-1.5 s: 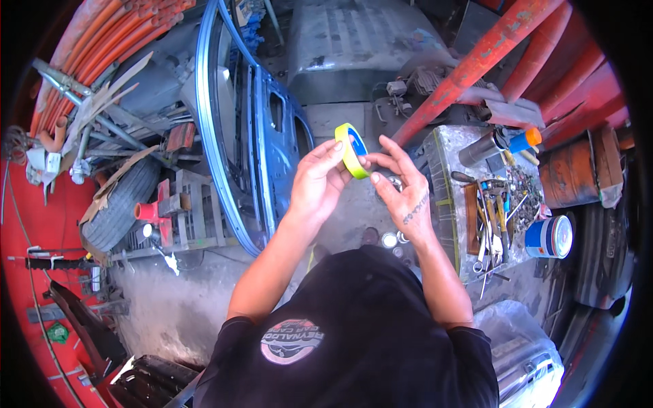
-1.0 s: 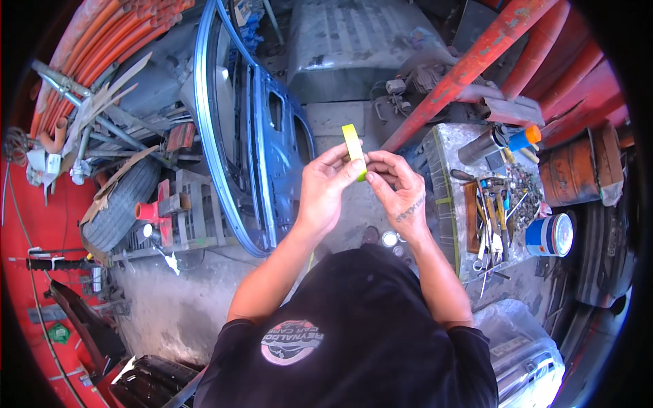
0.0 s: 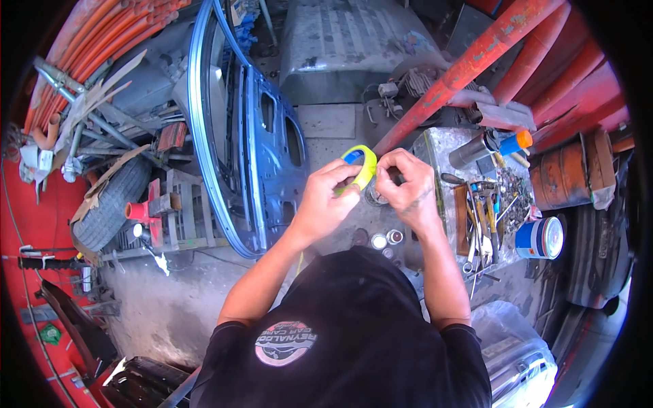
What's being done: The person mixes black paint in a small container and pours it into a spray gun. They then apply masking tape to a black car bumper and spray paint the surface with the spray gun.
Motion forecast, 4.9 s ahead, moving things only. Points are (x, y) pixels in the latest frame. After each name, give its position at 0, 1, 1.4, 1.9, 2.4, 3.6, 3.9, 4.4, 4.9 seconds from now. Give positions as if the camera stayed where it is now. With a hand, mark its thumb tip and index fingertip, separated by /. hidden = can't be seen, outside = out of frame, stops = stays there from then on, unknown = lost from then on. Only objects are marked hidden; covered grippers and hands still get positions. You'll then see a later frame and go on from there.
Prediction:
yellow masking tape roll: (358, 168) (376, 169) (386, 166) (511, 112) (498, 116) hidden hidden hidden hidden
small strip of yellow tape: hidden hidden hidden (360, 149) (337, 234) (153, 337) (127, 325) (101, 302) (108, 310)
left hand: (355, 190)/(363, 174) (359, 175)/(358, 170) (373, 179)/(373, 177) (347, 155)/(346, 152) (329, 238)/(330, 237) (155, 345)/(155, 343) (129, 335)/(129, 331) (104, 312)/(104, 306) (111, 318)/(113, 315)
right hand: (381, 175)/(381, 167) (382, 185)/(379, 176) (391, 182)/(391, 174) (507, 121)/(508, 119) (491, 97)/(490, 90) (150, 330)/(148, 327) (126, 312)/(126, 313) (101, 296)/(104, 298) (106, 306)/(108, 307)

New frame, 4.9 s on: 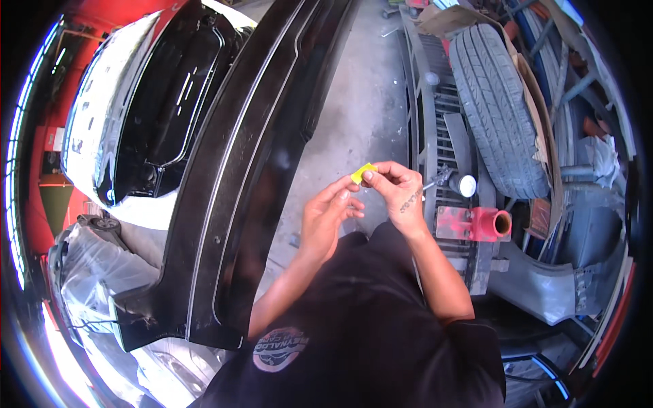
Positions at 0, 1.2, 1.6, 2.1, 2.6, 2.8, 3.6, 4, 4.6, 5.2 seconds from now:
small strip of yellow tape: (362, 173) (376, 13) (378, 8) (385, 10) (382, 2) (380, 2) (377, 2) stops
black car bumper: (245, 158) (301, 16) (300, 15) (304, 15) (307, 13) (307, 13) (312, 14) (311, 16) (308, 16) (292, 16)
left hand: (344, 193)/(348, 176) outside outside outside outside outside outside outside outside outside
right hand: (371, 171)/(368, 169) (380, 15)/(374, 18) (380, 9)/(374, 11) (387, 10)/(380, 11) (384, 3)/(378, 3) (381, 3)/(376, 5) (376, 3)/(376, 8) (374, 4)/(377, 9) (376, 1)/(373, 1) outside

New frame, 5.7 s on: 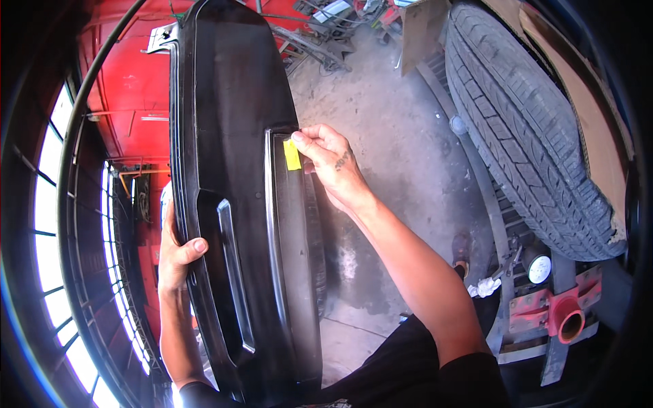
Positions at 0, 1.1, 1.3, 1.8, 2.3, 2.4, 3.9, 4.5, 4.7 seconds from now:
small strip of yellow tape: (292, 155) (297, 148) (298, 148) (284, 143) stops
black car bumper: (240, 219) (251, 213) (249, 211) (235, 210) (248, 212) (250, 206) (240, 327) (263, 370) (263, 370)
metal spray gun with white-lidded cup: (521, 259) (521, 259) (521, 259) (521, 259) (521, 259) (521, 259) (521, 244) (515, 250) (466, 285)
left hand: (206, 242)/(181, 189) (210, 241)/(192, 184) (208, 242)/(190, 185) (201, 239)/(181, 187) (214, 228)/(193, 176) (216, 224)/(200, 176) (496, 183)/(503, 146) (449, 330)/(448, 315) (448, 326)/(428, 299)
right hand: (297, 132)/(293, 138) (297, 149)/(291, 147) (298, 139)/(291, 149) (308, 156)/(288, 148) (325, 175)/(318, 168) (372, 226)/(368, 221) (500, 250)/(509, 247) (495, 265)/(502, 259) (459, 309)/(462, 296)

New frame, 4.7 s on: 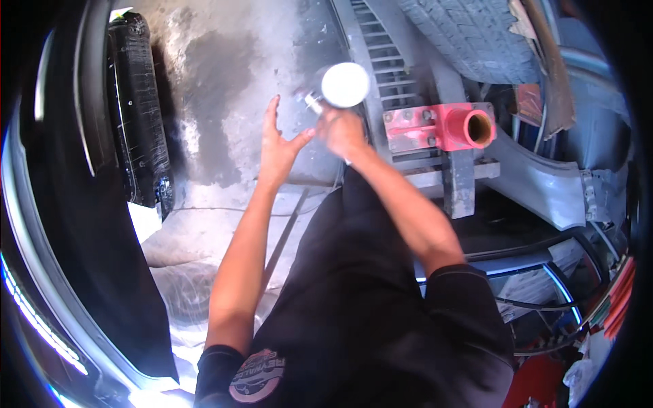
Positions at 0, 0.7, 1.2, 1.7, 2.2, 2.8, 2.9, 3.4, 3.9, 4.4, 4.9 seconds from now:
metal spray gun with white-lidded cup: (326, 95) (253, 260) (270, 251) (275, 243) (244, 213) (256, 207) (256, 206) (244, 222) (263, 180) (254, 197) (254, 194)
tubular metal hanging rack: hidden (220, 349) (220, 349) (220, 349) (217, 362) (214, 370) (201, 363) (195, 349) (189, 360) (193, 362) (190, 371)
left hand: (312, 134)/(280, 102) (268, 210)/(235, 196) (282, 221)/(243, 204) (273, 330)/(241, 341) (208, 363)/(217, 364) (204, 359)/(208, 361) (194, 353)/(199, 355) (186, 341)/(191, 343) (186, 342)/(191, 342) (198, 327)/(195, 325) (251, 285)/(247, 283)
right hand: (322, 122)/(322, 109) (294, 238)/(283, 221) (310, 235)/(296, 210) (303, 239)/(291, 217) (271, 225)/(272, 210) (284, 216)/(278, 203) (286, 217)/(279, 201) (281, 219)/(265, 197) (284, 201)/(277, 176) (263, 229)/(277, 212) (251, 250)/(266, 223)

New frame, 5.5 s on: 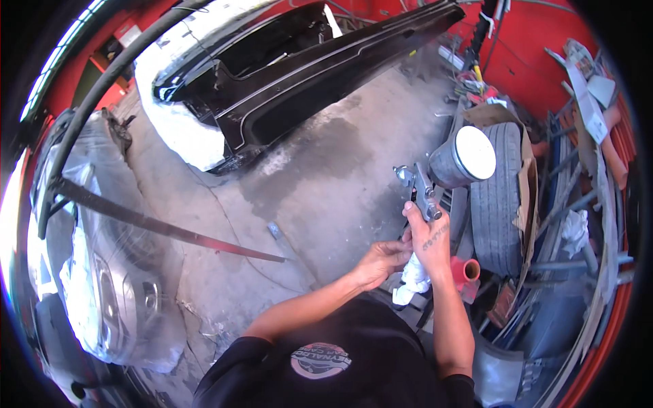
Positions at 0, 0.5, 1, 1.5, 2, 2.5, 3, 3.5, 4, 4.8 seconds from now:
metal spray gun with white-lidded cup: (431, 181) (389, 164) (364, 138) (409, 129) (414, 143) (412, 156) (433, 126) (450, 107) (451, 98) (481, 126)
left hand: (407, 253)/(414, 249) (392, 241)/(402, 229) (377, 221)/(382, 209) (325, 114)/(324, 74) (309, 126)/(317, 108) (277, 170)/(286, 158) (359, 90)/(372, 70) (386, 80)/(392, 61) (397, 87)/(396, 71) (459, 188)/(462, 189)
right hand: (410, 204)/(410, 212) (378, 200)/(378, 181) (355, 178)/(355, 160) (396, 163)/(395, 154) (403, 174)/(399, 165) (403, 187)/(397, 186) (424, 148)/(420, 143) (441, 122)/(439, 119) (440, 110)/(438, 106) (464, 142)/(462, 145)

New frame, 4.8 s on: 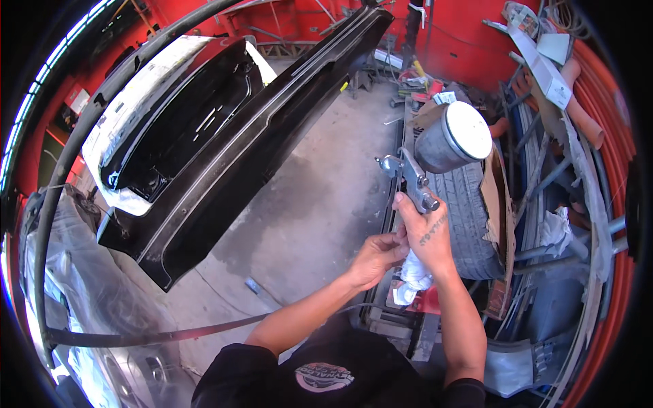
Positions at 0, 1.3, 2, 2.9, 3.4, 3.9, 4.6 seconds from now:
metal spray gun with white-lidded cup: (420, 169) (486, 226) (482, 231) (378, 230) (227, 284) (267, 250) (264, 298)
left hand: (406, 247)/(410, 244) (458, 295)/(462, 293) (453, 302)/(456, 299) (401, 350)/(407, 326) (178, 303)/(179, 298) (301, 326)/(303, 320) (309, 338)/(312, 328)
right hand: (400, 199)/(400, 198) (467, 243)/(462, 253) (461, 249)/(460, 253) (362, 282)/(362, 269) (250, 340)/(257, 324) (274, 309)/(292, 308) (272, 348)/(290, 342)

